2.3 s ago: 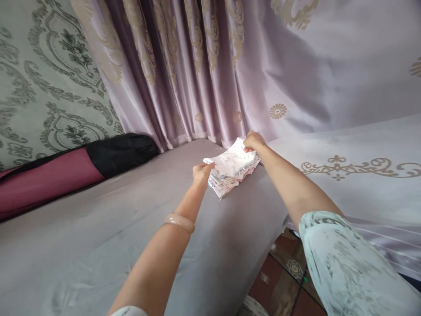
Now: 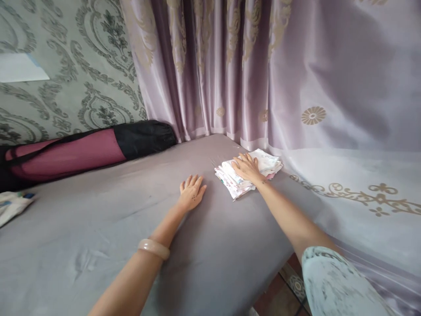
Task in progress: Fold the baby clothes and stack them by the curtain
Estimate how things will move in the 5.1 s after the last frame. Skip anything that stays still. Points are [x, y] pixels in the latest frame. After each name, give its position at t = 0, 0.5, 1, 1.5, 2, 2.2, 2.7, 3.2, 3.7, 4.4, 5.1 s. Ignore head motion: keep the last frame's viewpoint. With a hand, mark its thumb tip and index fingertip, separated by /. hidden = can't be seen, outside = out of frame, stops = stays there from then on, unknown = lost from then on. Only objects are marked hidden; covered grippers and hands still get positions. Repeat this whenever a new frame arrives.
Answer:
baby shirt with colorful letters: [12, 206] [12, 206] [12, 206] [12, 206] [12, 206] [12, 206] outside [35, 216] [100, 219] [156, 195] [159, 211]
left hand: [204, 186]/[203, 177] [150, 202]/[149, 192] [137, 205]/[138, 196] [113, 210]/[116, 200] outside outside outside [26, 179]/[31, 194] [99, 224]/[97, 188] [94, 227]/[103, 204] [131, 203]/[139, 193]
right hand: [233, 163]/[233, 159] [224, 167]/[222, 161] [207, 171]/[204, 165] [147, 202]/[149, 193] [147, 203]/[149, 193] [147, 203]/[148, 193] [147, 203]/[148, 193] [138, 206]/[138, 194] [138, 185]/[146, 178] [157, 158]/[162, 164] [141, 195]/[137, 193]

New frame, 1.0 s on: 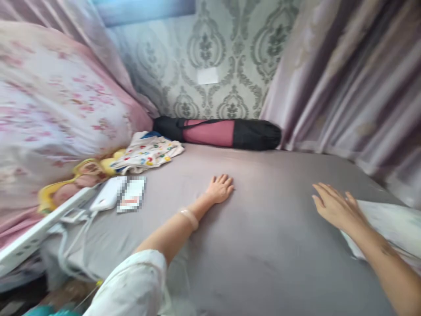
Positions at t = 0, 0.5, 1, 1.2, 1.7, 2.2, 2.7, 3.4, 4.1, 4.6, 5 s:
baby shirt with colorful letters: [150, 153] [150, 153] [150, 153] [150, 153] [156, 149] [201, 162] [213, 182] [257, 188] [255, 203] [246, 200] [245, 199]
left hand: [233, 187]/[233, 180] [217, 180]/[219, 175] [139, 161]/[143, 156] [136, 164]/[137, 157] [147, 140]/[148, 144] [208, 141]/[203, 150] [228, 187]/[230, 162] [231, 189]/[235, 175] [248, 185]/[254, 181] [247, 178]/[246, 178] [229, 184]/[232, 183]
right hand: [314, 196]/[310, 187] [238, 189]/[239, 182] [238, 190]/[239, 182] [239, 190]/[239, 182] [239, 189]/[239, 182] [235, 188]/[236, 179] [253, 174]/[256, 171] [294, 161]/[290, 167] [259, 184]/[252, 180] [251, 186]/[246, 179] [261, 179]/[258, 179]

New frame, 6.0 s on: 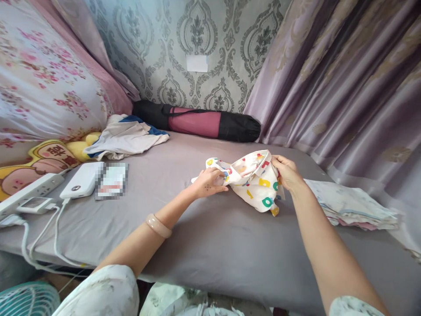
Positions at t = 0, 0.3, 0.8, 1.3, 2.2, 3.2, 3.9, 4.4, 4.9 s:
baby shirt with colorful letters: [249, 180] [248, 179] [253, 178] hidden [275, 93] [285, 109] [225, 201] [217, 194] [217, 181]
left hand: [228, 189]/[225, 180] [227, 181]/[227, 180] [228, 162]/[225, 166] [217, 121]/[211, 121] [205, 58]/[198, 60] [200, 75]/[204, 78] [191, 106]/[191, 108] [198, 152]/[199, 152] [200, 147]/[199, 148]
right hand: [268, 159]/[267, 159] [267, 162]/[267, 161] [267, 161]/[265, 161] [285, 124]/[279, 125] [276, 70]/[274, 76] [297, 63]/[287, 68] [261, 116]/[259, 120] [237, 155]/[236, 158] [234, 153]/[233, 155]

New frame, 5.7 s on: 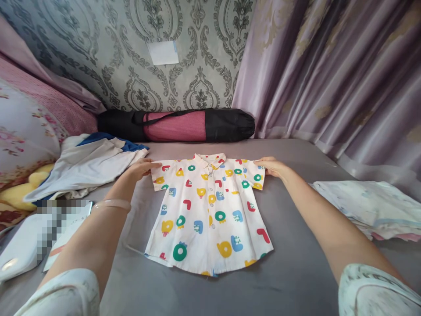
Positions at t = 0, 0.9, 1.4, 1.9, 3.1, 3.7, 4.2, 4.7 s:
left hand: [163, 165]/[159, 166] [200, 162]/[200, 165] [207, 164]/[201, 157] [158, 173]/[150, 172] [161, 234]/[152, 238] [164, 222]/[160, 218] [215, 247]/[208, 211] [197, 199]/[190, 184]
right hand: [253, 163]/[254, 165] [220, 161]/[219, 160] [212, 164]/[218, 157] [240, 167]/[242, 161] [260, 234]/[272, 246] [258, 220]/[259, 222] [219, 231]/[216, 208] [229, 195]/[234, 181]

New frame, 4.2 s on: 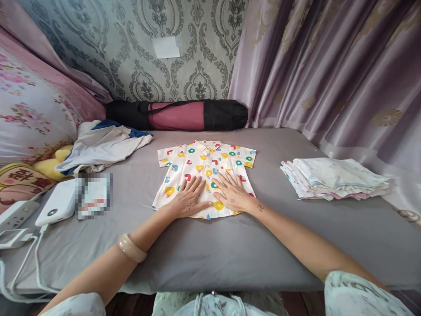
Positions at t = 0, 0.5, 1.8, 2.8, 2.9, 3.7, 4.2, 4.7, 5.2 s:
left hand: [211, 205]/[206, 182] [197, 174]/[191, 163] unknown
right hand: [215, 195]/[213, 180] [223, 170]/[228, 161] [210, 147]/[216, 143] [197, 146]/[198, 140] [195, 147]/[195, 141] [199, 157]/[201, 150] [206, 182]/[205, 171] [201, 205]/[200, 188] [224, 187]/[225, 174]

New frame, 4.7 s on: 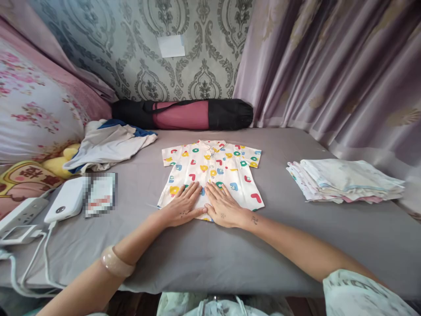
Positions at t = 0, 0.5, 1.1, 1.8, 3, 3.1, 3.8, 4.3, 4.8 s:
left hand: [205, 210]/[204, 188] [192, 195]/[190, 178] [209, 185]/[208, 171] [239, 171]/[235, 161] [261, 157]/[263, 158] [260, 155]/[261, 155] [222, 142]/[222, 142] [216, 153]/[216, 145] [214, 155]/[218, 146]
right hand: [206, 206]/[204, 188] [229, 188]/[230, 175] [235, 177]/[237, 167] [247, 185]/[247, 175] [253, 195]/[254, 200] [253, 195]/[254, 199] [244, 196]/[242, 198] [238, 201]/[235, 205] [227, 178]/[228, 166]

